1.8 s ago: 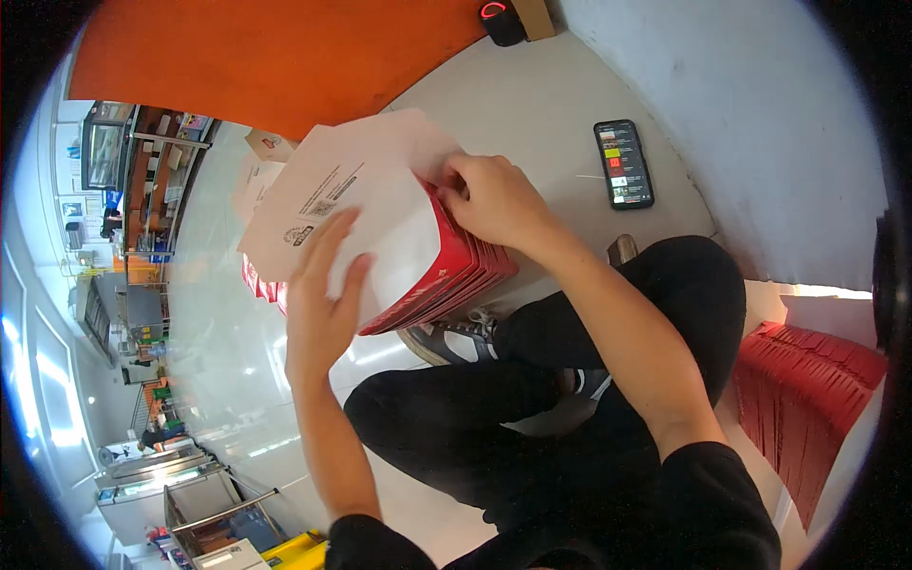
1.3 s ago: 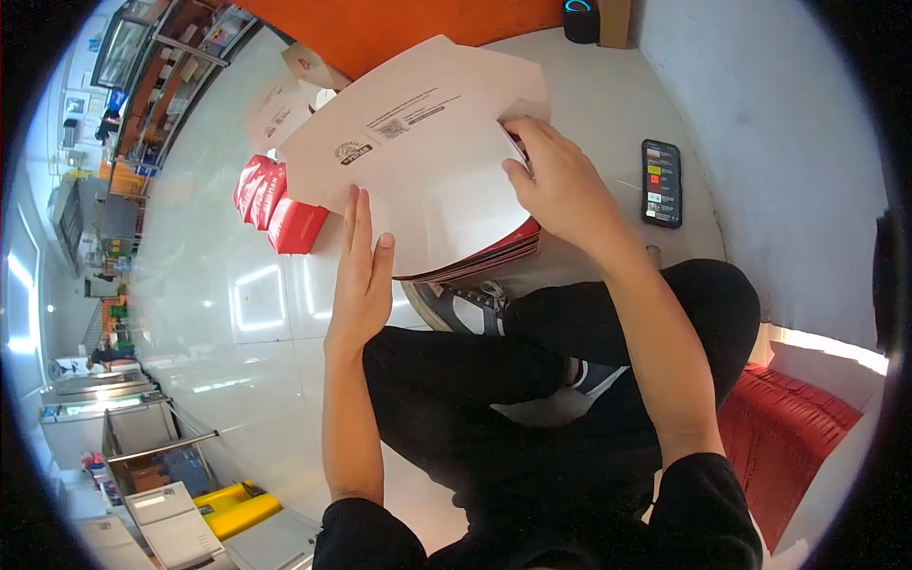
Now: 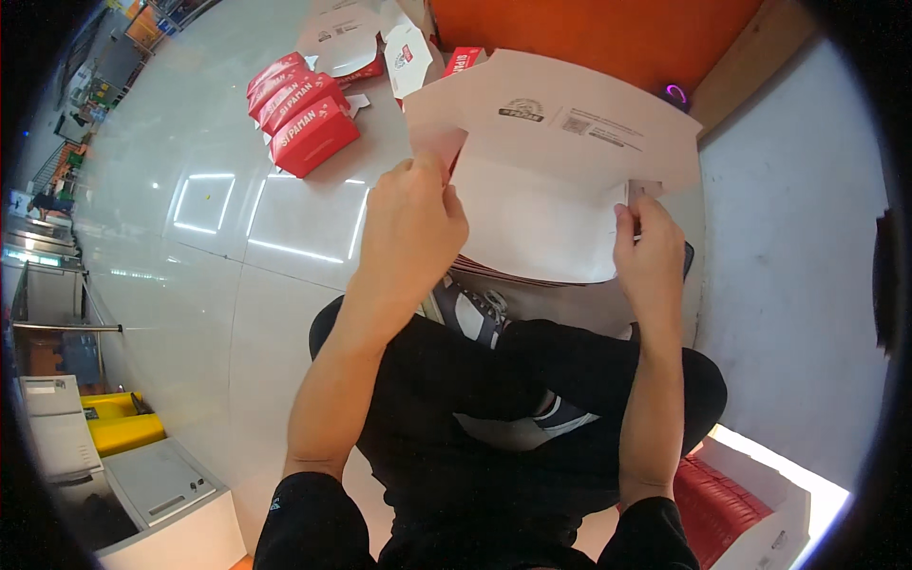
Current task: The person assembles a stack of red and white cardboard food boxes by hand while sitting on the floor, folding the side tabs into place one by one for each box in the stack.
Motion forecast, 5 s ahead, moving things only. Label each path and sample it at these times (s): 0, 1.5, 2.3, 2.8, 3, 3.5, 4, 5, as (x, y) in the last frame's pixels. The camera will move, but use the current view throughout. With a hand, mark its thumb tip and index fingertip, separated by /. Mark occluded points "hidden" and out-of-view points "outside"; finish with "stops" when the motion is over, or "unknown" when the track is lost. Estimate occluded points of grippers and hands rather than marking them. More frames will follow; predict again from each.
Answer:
stack of nested red and white food boxes: (539, 207) (542, 219) (522, 238) (508, 251) (532, 262) (544, 265) (534, 264) (513, 257)
red and white food box: (315, 140) (326, 153) (557, 172) (516, 151) (536, 153) (533, 153) (517, 151) (540, 179)
left hand: (446, 190)/(438, 183) (321, 176)/(303, 133) (497, 289)/(537, 294) (507, 246)/(527, 232) (533, 254)/(565, 228) (582, 251)/(598, 237) (582, 264)/(601, 252) (561, 153)/(558, 142)
right hand: (621, 209)/(629, 220) (624, 207)/(627, 218) (601, 204)/(607, 206) (595, 198)/(594, 186) (608, 196)/(617, 167) (590, 215)/(593, 166) (592, 209)/(593, 177) (606, 191)/(600, 194)

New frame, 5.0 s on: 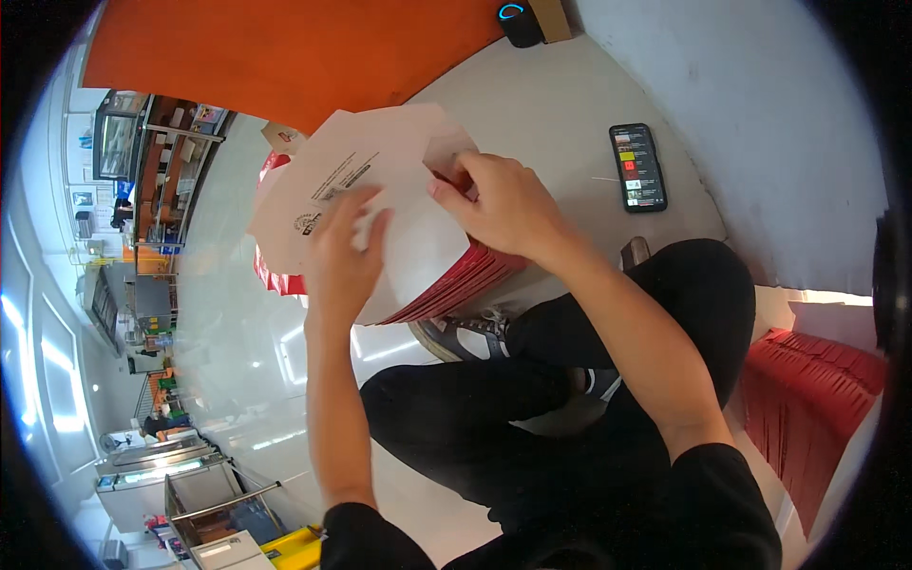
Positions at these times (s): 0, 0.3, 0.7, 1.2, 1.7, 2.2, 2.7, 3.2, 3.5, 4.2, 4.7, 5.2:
stack of nested red and white food boxes: (456, 282) (440, 289) (463, 278) (462, 257) (446, 261) (435, 287) (435, 287) (435, 287) (435, 287) (487, 267) (474, 271) (457, 277)
red and white food box: (399, 228) (382, 237) (435, 210) (486, 197) (470, 199) (334, 245) (334, 245) hidden hidden hidden hidden hidden
red and white food box: (328, 188) (328, 188) (328, 188) (328, 188) (359, 162) (201, 313) (461, 134) (381, 216) (395, 217) (382, 210) (375, 207) (406, 232)
left hand: (380, 208)/(379, 198) (317, 261)/(316, 260) (359, 223)/(365, 231) (369, 235)/(383, 239) (358, 192)/(348, 192) (267, 311)/(263, 287) (344, 277)/(304, 246) (358, 258)/(344, 241) (467, 260)/(455, 216) (428, 269)/(458, 228) (415, 283)/(438, 242) (409, 208)/(434, 182)
right hand: (451, 188)/(461, 188) (454, 187)/(463, 187) (510, 155)/(532, 160) (552, 161)/(576, 164) (539, 169)/(557, 168) (364, 303)/(354, 225) (557, 68)/(558, 36) (486, 109)/(494, 131) (465, 136)/(488, 152) (482, 204)/(453, 154) (465, 226)/(449, 177) (464, 214)/(458, 181)

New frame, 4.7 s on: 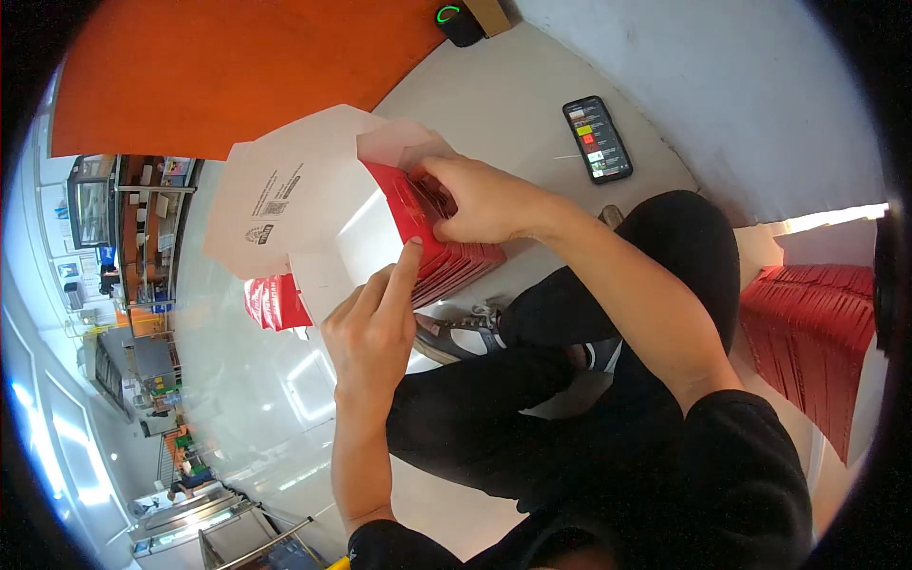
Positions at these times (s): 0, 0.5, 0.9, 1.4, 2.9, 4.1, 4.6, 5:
stack of nested red and white food boxes: (456, 266) (441, 275) (436, 283) (440, 284) (402, 306) (409, 302) stops
red and white food box: (349, 221) (382, 239) (381, 244) (384, 250) (358, 249) (343, 261) hidden hidden
red and white food box: (285, 302) (285, 302) (285, 302) (285, 302) (285, 302) (246, 347) (297, 271) (316, 256)
left hand: (401, 288)/(415, 244) (383, 217)/(401, 188) (379, 216)/(382, 211) (382, 221)/(388, 216) (311, 280)/(317, 281) (275, 397)/(264, 395) (359, 317)/(352, 301) (357, 319)/(356, 302)
right hand: (440, 226)/(417, 182) (437, 214)/(426, 184) (424, 208)/(431, 199) (419, 200)/(427, 195) (433, 173)/(454, 175) (424, 182)/(439, 175) (376, 189)/(376, 143) (423, 204)/(393, 186)

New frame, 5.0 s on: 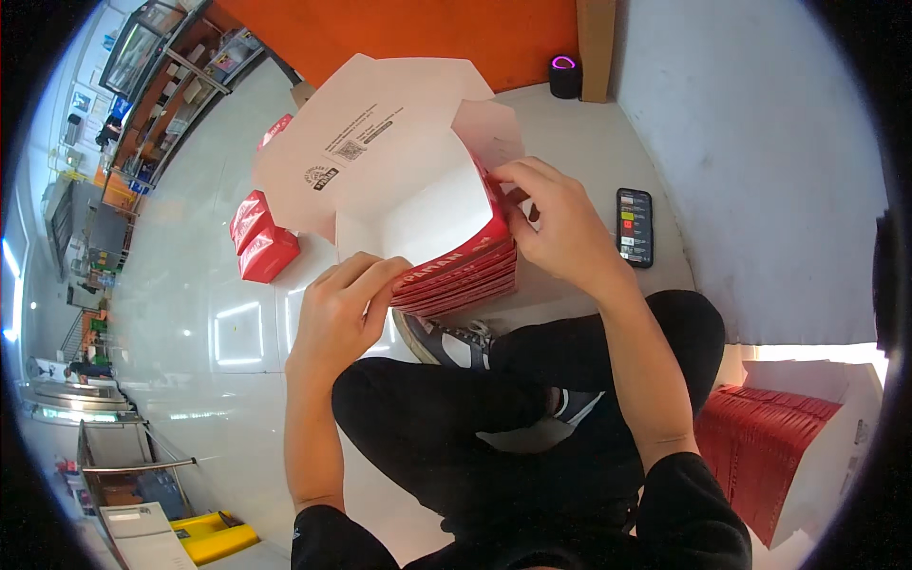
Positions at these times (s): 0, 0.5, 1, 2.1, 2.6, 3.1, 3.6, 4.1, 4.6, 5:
stack of nested red and white food boxes: (463, 282) (490, 275) (497, 274) (480, 281) (479, 277) (455, 283) (441, 284) (423, 272) (467, 285) (427, 275)
red and white food box: (410, 199) (409, 196) (406, 202) (415, 229) (414, 224) (413, 209) (437, 217) (498, 210) (537, 229) (499, 211)
red and white food box: (266, 254) (266, 254) (266, 254) (266, 254) (266, 254) (266, 254) (266, 254) (266, 254) (284, 254) (297, 265)
left hand: (395, 281)/(405, 264) (471, 251)/(491, 211) (454, 265)/(492, 226) (441, 191)/(461, 184) (464, 187)/(479, 184) (350, 230)/(341, 220) (348, 224)/(347, 223) (334, 239)/(340, 243) (296, 262)/(277, 239) (310, 300)/(292, 286)
right hand: (512, 208)/(495, 180) (516, 223)/(493, 189) (516, 239)/(508, 218) (494, 190)/(501, 177) (494, 181)/(497, 179) (495, 184)/(501, 188) (513, 184)/(528, 193) (550, 179)/(570, 197) (567, 180)/(577, 181) (555, 180)/(553, 168)

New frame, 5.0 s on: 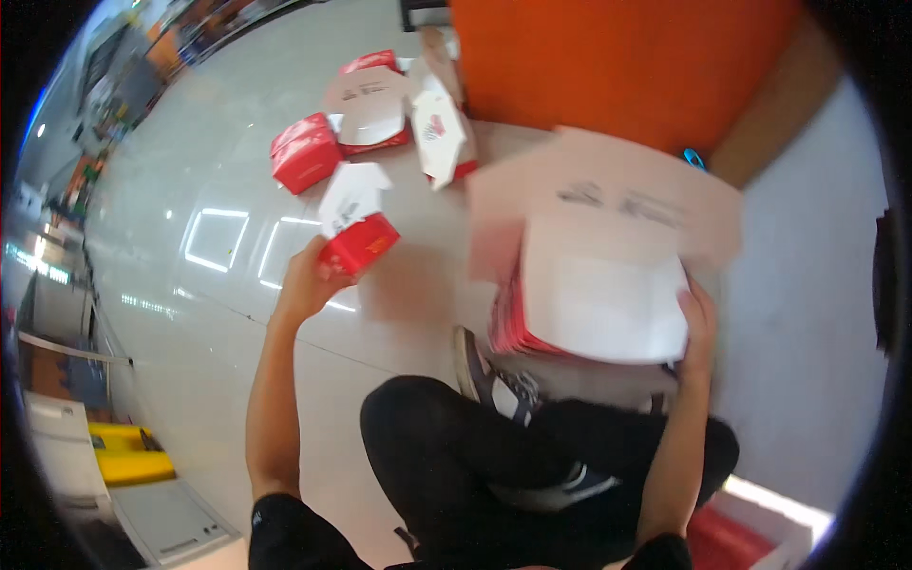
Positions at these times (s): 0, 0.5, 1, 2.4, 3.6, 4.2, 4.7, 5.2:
stack of nested red and white food boxes: (516, 321) (601, 369) (672, 396) (647, 381) (631, 385) (629, 381) (616, 375) (584, 365)
red and white food box: (601, 282) (593, 262) hidden hidden hidden hidden hidden hidden
red and white food box: (356, 235) (605, 362) (673, 333) (668, 303) (649, 330) (642, 338) (634, 319) (614, 299)
left hand: (351, 279)/(335, 252) (551, 429)/(577, 422) (614, 399)/(649, 396) (636, 347)/(653, 335) (639, 272)/(660, 270) (631, 291)/(643, 292) (624, 283)/(634, 275) (504, 229)/(480, 231)
right hand: (679, 291)/(672, 271) (657, 282)/(646, 299) (657, 284)/(672, 275) (658, 292)/(656, 272) (654, 298)/(660, 288) (657, 282)/(659, 282) (655, 275)/(657, 276) (666, 288)/(659, 291)

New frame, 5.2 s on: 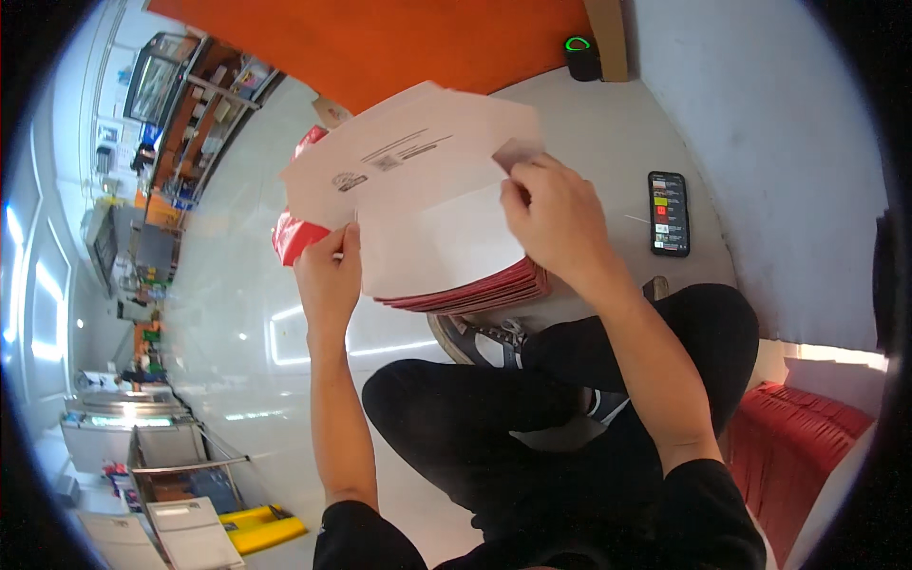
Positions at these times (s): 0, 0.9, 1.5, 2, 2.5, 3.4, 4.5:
stack of nested red and white food boxes: (470, 291) (474, 239) (443, 271) (480, 287) (480, 287) (480, 287) (542, 267)
red and white food box: (435, 228) (530, 167) (491, 197) hidden hidden hidden hidden
red and white food box: hidden (343, 176) (292, 201) (394, 270) (415, 177) (412, 195) (454, 183)
left hand: (352, 228)/(351, 236) (386, 177)/(375, 184) (263, 265)/(258, 259) (195, 229)/(208, 211) (407, 216)/(371, 174) (494, 246)/(519, 200) (473, 238)/(518, 196)
right hand: (509, 185)/(517, 191) (590, 142)/(609, 166) (556, 151)/(584, 166) (546, 423)/(531, 77) (522, 237)/(513, 114) (552, 234)/(495, 130) (547, 172)/(537, 119)

